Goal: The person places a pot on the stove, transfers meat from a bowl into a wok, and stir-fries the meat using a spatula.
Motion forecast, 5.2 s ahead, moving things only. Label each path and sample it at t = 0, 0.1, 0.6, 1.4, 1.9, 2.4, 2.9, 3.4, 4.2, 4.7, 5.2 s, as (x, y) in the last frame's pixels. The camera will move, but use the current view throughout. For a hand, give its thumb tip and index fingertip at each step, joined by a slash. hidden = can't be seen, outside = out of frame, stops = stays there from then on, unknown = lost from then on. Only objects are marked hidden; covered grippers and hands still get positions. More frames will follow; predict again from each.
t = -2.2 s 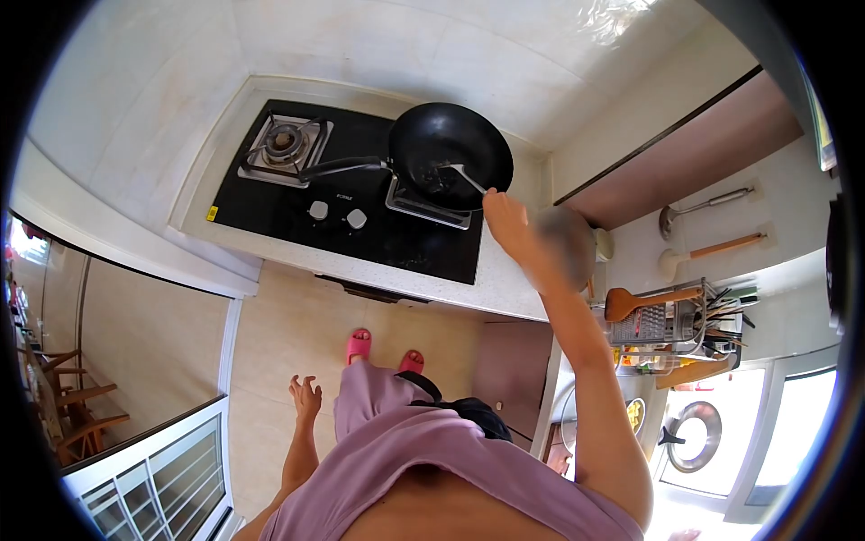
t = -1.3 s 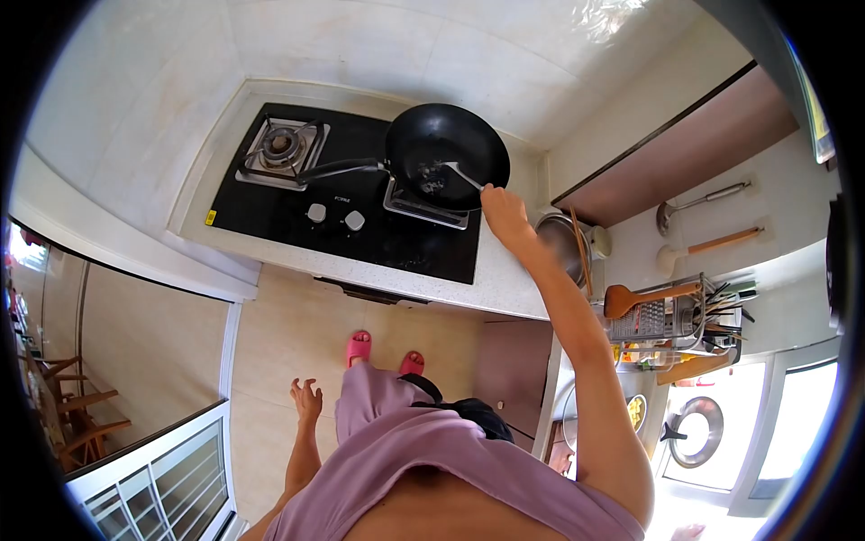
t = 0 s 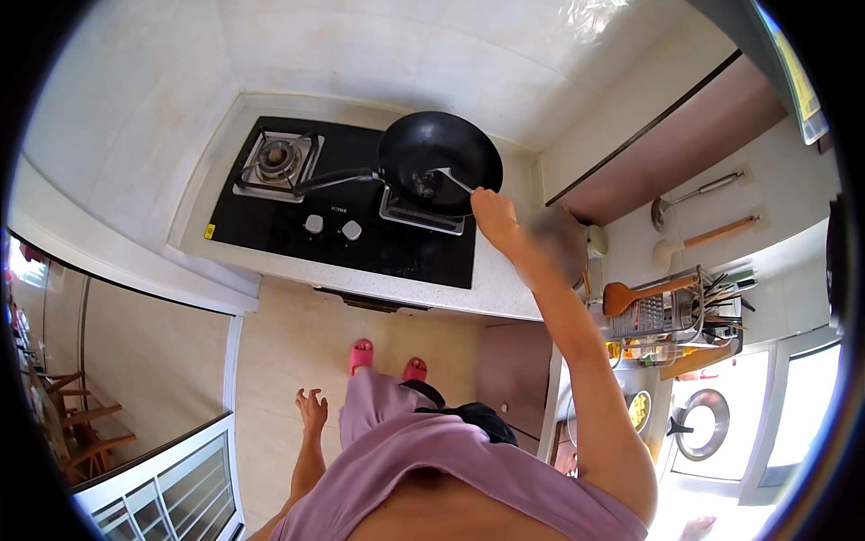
metal spatula: (457, 183) (458, 179) (456, 186) (457, 185) (464, 190) (483, 192) (650, 429) outside outside outside hidden
left hand: (323, 401)/(317, 391) (321, 397)/(316, 387) (354, 244)/(344, 225) (355, 237)/(348, 222) (355, 238)/(349, 223) (355, 255)/(347, 239) (406, 370)/(413, 370) (529, 483)/(533, 486) (580, 534)/(577, 529) (583, 533)/(577, 534) (594, 531)/(586, 531)
right hand: (481, 202)/(482, 202) (485, 206)/(486, 204) (483, 215)/(483, 211) (482, 220)/(484, 215) (499, 233)/(499, 224) (496, 237)/(497, 236) (590, 452)/(579, 431) outside outside outside outside

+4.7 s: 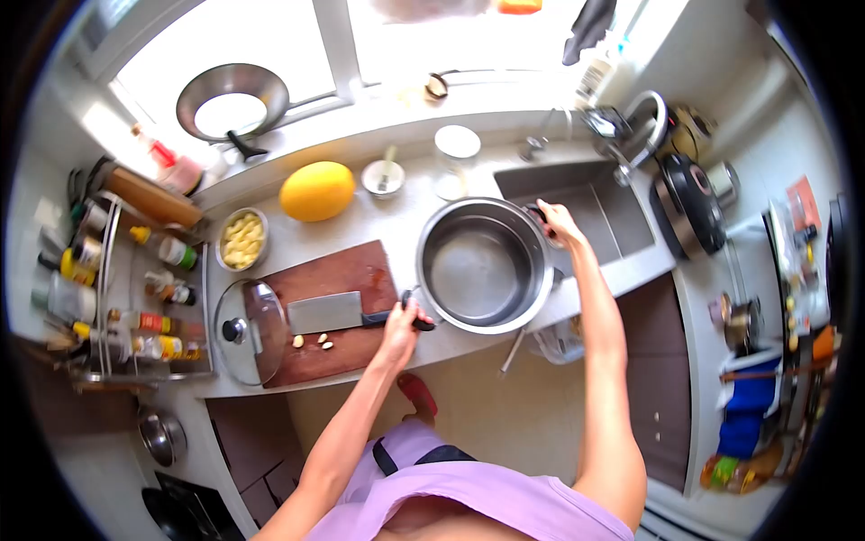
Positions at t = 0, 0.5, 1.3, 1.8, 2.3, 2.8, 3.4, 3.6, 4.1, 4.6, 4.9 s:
steel pot with black handles: (484, 265) (451, 312) hidden hidden outside stops
steel mixing bowl: (161, 437) (161, 437) (161, 437) (161, 437) (161, 437) (161, 437) (161, 437) (161, 437) (160, 450) (200, 465) (309, 395)
chunks of meat: hidden hidden hidden hidden hidden hidden hidden hidden hidden (211, 477) (318, 404)
pair of wooden chopsticks: (159, 367) (159, 367) (159, 367) (159, 367) (159, 367) hidden hidden hidden (164, 424) (438, 349) (514, 269)
left hand: (411, 298)/(416, 306) (324, 415)/(341, 407) unknown
right hand: (536, 199)/(538, 219) (551, 234)/(548, 226) unknown

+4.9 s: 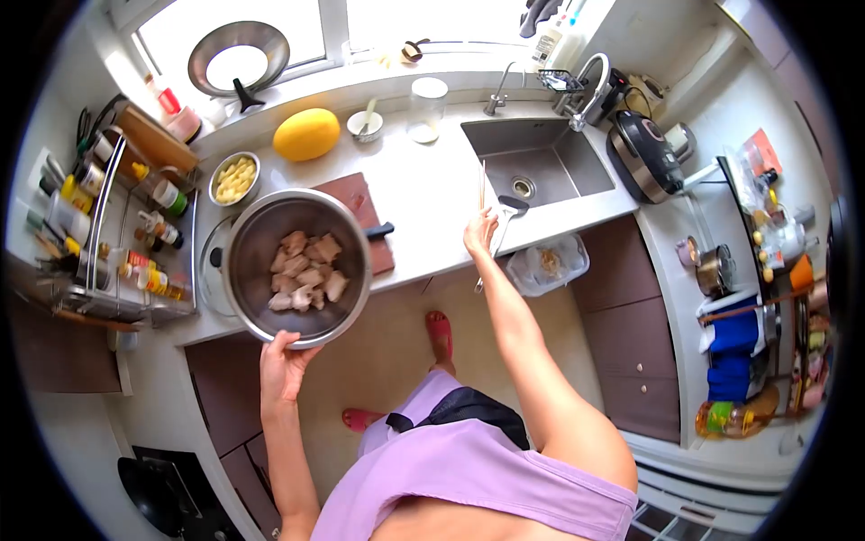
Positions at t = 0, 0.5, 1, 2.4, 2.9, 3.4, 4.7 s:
metal spatula: (499, 239) (499, 239) (499, 239) (499, 239) (499, 239) (505, 232) (460, 229)
steel mixing bowl: (297, 268) (485, 125) (542, 91) (565, 80) (480, 121) (290, 376) (142, 386)
chunks of meat: (307, 272) (486, 123) (532, 90) (545, 77) (489, 128) (303, 376) (150, 384)
pair of wooden chopsticks: (482, 192) (475, 212) stops
cleaver with black handle: (374, 233) (374, 233) (374, 233) (374, 233) (374, 233) (374, 233) (308, 237)
left hand: (294, 332)/(301, 325) (472, 165)/(460, 154) (517, 111)/(505, 70) (541, 99)/(528, 65) (461, 174)/(462, 174) (315, 424)/(321, 412) (203, 323)/(205, 322)
right hand: (480, 218)/(494, 207) (532, 129)/(527, 115) (495, 95)/(506, 75) (512, 83)/(523, 65) (508, 232)/(523, 227) (493, 252)/(494, 253) (346, 245)/(355, 226)

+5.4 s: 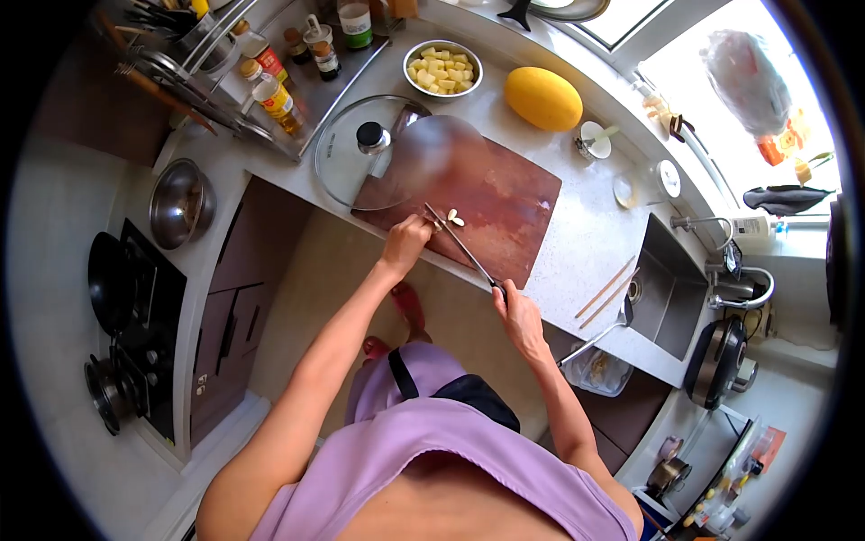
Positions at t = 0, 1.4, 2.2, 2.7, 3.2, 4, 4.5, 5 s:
metal spatula: (604, 333) (610, 337) (56, 379) (49, 362) (58, 355) (70, 372) (50, 352) (91, 302)
steel mixing bowl: (181, 204) (182, 208) (62, 353) (57, 385) (57, 376) (62, 386) (72, 399) (71, 412)
chunks of meat: (192, 206) (190, 216) (77, 358) (64, 387) (63, 383) (68, 392) (73, 403) (84, 405)
cleaver with black handle: (462, 248) (500, 197) stops
left hand: (432, 229)/(430, 231) (182, 232)/(194, 221) (94, 359)/(94, 343) (81, 386)/(73, 362) (84, 376)/(75, 361) (90, 388)/(92, 374) (103, 403)/(107, 394) (101, 418)/(104, 410)
right hand: (495, 292)/(506, 293) (583, 345)/(591, 357) (119, 344)/(88, 329) (69, 329)/(64, 318) (66, 317)/(79, 316) (78, 328)/(90, 341) (56, 307)/(66, 320) (106, 275)/(110, 283)

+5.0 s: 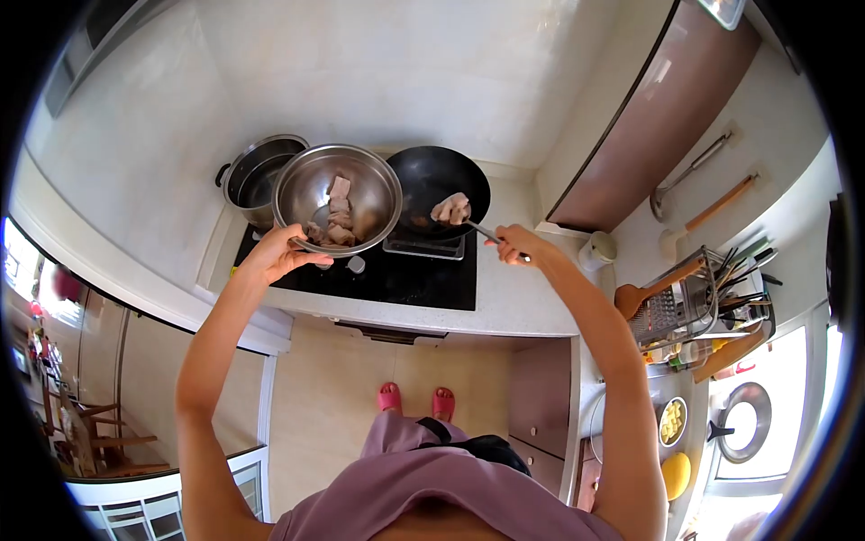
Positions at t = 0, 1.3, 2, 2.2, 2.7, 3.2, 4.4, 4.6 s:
metal spatula: (480, 229) (462, 235) (380, 273) (348, 273) (385, 259) (452, 239) (353, 302) (327, 289)
steel mixing bowl: (338, 200) (385, 206) (348, 241) (326, 240) (327, 233) (281, 251) (309, 254) (306, 250)
chunks of meat: (335, 216) (377, 233) (328, 224) (325, 229) (365, 225) (316, 262) (323, 272) (300, 252)
left hand: (304, 234)/(313, 237) (344, 242)/(342, 208) (314, 287)/(305, 245) (290, 284)/(294, 249) (296, 264)/(309, 265) (257, 283)/(268, 285) (274, 293)/(274, 253) (270, 289)/(276, 256)
right hand: (496, 237)/(488, 244) (512, 254)/(510, 260) (435, 275)/(412, 299) (404, 278)/(378, 298) (446, 284)/(414, 295) (474, 248)/(462, 256) (402, 310)/(399, 326) (381, 305)/(371, 321)

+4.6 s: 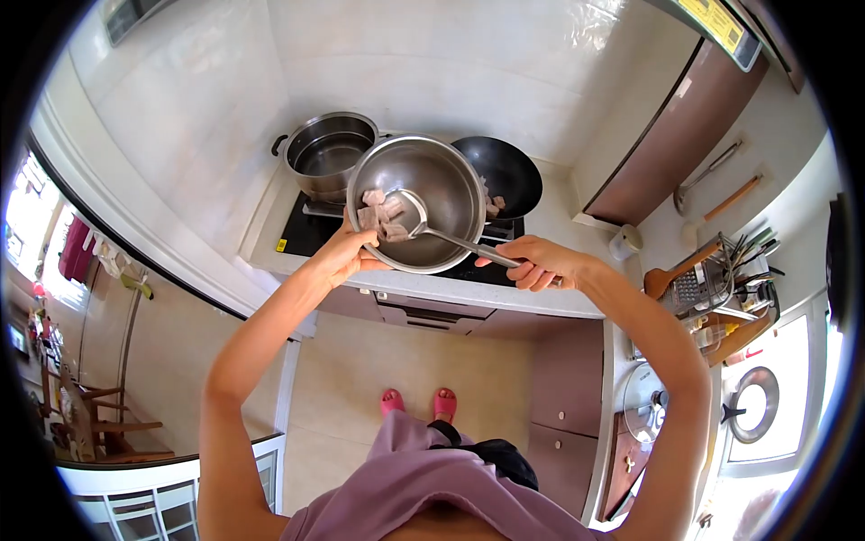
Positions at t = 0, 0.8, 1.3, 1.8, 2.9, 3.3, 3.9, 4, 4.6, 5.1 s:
metal spatula: (446, 237) (493, 219) (510, 159) (517, 163) (736, 331) outside outside (700, 488) (516, 200) (523, 197)
steel mixing bowl: (416, 204) (423, 198) (484, 138) (506, 140) (597, 253) (675, 505) (644, 540) (654, 534) (654, 534) hidden
chunks of meat: (383, 216) (429, 206) (468, 163) (487, 180) (535, 222) (555, 241) (555, 241) (555, 241) (496, 197) (493, 189)
left hand: (378, 238)/(377, 210) (384, 231)/(391, 218) (448, 152)/(436, 117) (469, 139)/(480, 107) (507, 267)/(513, 264) (640, 498)/(638, 497) (637, 531)/(630, 518) (631, 532)/(627, 521) (304, 369)/(302, 359) (333, 328)/(334, 321)
right hand: (502, 251)/(485, 268) (543, 235)/(523, 250) (541, 190)/(541, 173) (540, 191)/(537, 177) (722, 409)/(713, 387) outside outside (669, 534)/(674, 521) (525, 212)/(525, 205) (546, 214)/(541, 204)

